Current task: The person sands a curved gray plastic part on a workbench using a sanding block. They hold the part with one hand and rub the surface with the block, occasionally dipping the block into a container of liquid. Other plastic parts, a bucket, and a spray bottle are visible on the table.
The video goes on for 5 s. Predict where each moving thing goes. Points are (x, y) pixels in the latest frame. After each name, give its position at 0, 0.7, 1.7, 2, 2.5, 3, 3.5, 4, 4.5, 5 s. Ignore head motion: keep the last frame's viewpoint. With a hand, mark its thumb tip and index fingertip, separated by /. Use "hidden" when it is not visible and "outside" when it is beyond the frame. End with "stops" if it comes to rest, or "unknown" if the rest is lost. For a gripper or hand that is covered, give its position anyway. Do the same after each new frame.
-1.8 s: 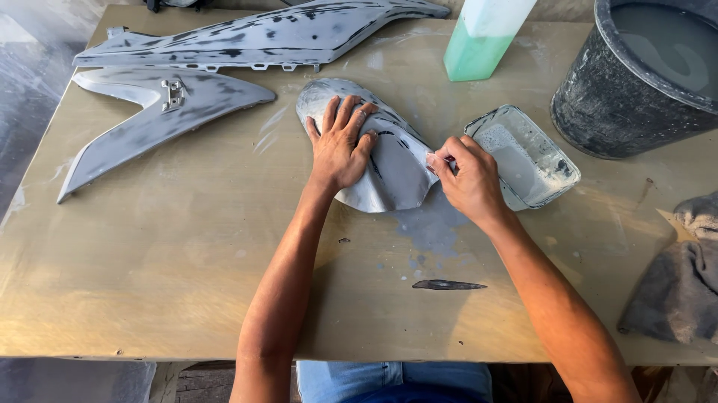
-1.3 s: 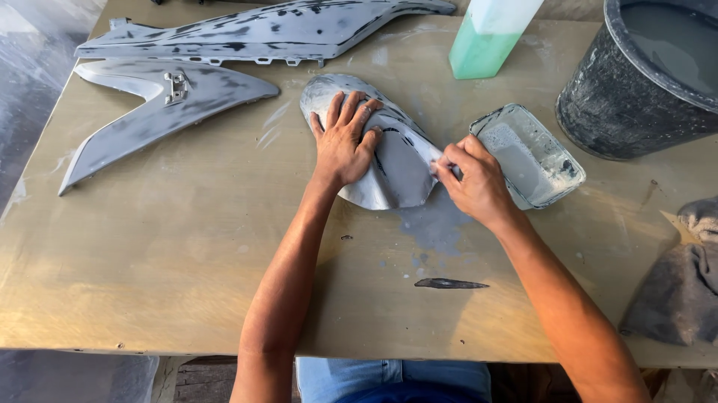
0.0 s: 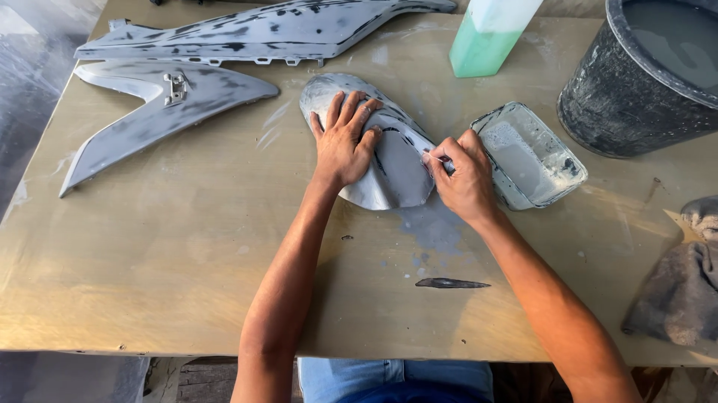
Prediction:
small sandpaper piece: (427, 158) (432, 164) (438, 169) (433, 169) (436, 177) (436, 171) (442, 181) (428, 164) (426, 164) (424, 175)
right hand: (428, 157)/(436, 160) (432, 162)/(439, 162) (439, 167)/(442, 152) (433, 168)/(440, 151) (435, 172)/(443, 152) (437, 167)/(444, 152) (445, 178)/(454, 154) (423, 157)/(434, 156) (428, 199)/(423, 170) (404, 236)/(418, 185)

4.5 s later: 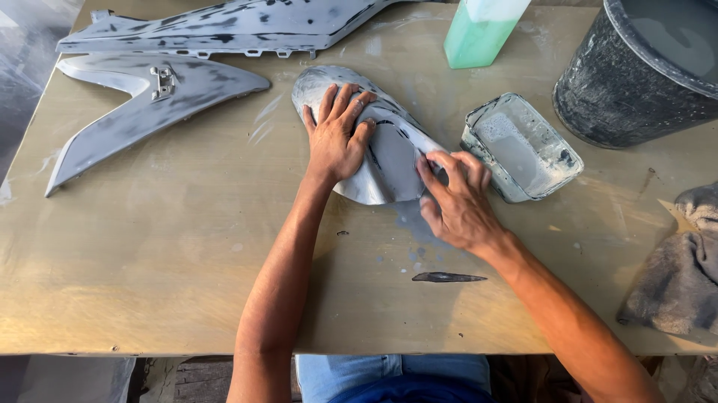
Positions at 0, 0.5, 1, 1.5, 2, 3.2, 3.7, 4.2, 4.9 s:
small sandpaper piece: (420, 158) (419, 170) (421, 177) (421, 181) (422, 161) (417, 163) (421, 167) (424, 179) (414, 158)
right hand: (423, 193)/(417, 164) (399, 232)/(412, 179) (396, 239)/(412, 185) (398, 239)/(410, 188) (399, 224)/(413, 175) (398, 222)/(409, 173) (400, 231)/(413, 181) (404, 239)/(414, 186) (399, 217)/(409, 168)

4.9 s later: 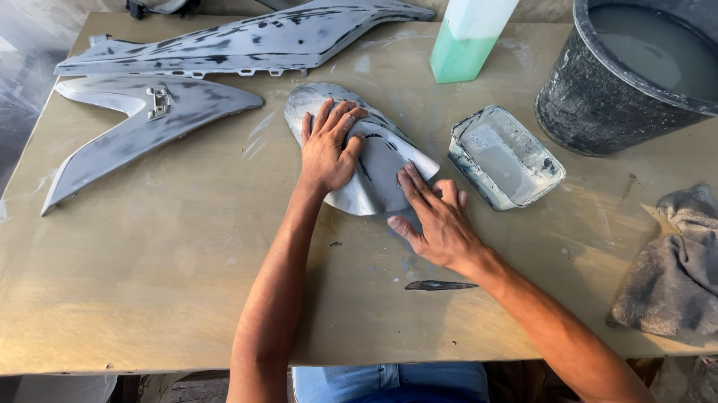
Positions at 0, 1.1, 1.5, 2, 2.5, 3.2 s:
small sandpaper piece: (406, 166) (417, 188) (416, 188) (416, 180) (417, 163) (418, 164)
right hand: (393, 223)/(402, 176) (399, 242)/(407, 193) (401, 242)/(406, 193) (400, 232)/(406, 187) (402, 218)/(410, 173) (416, 198)/(416, 163)

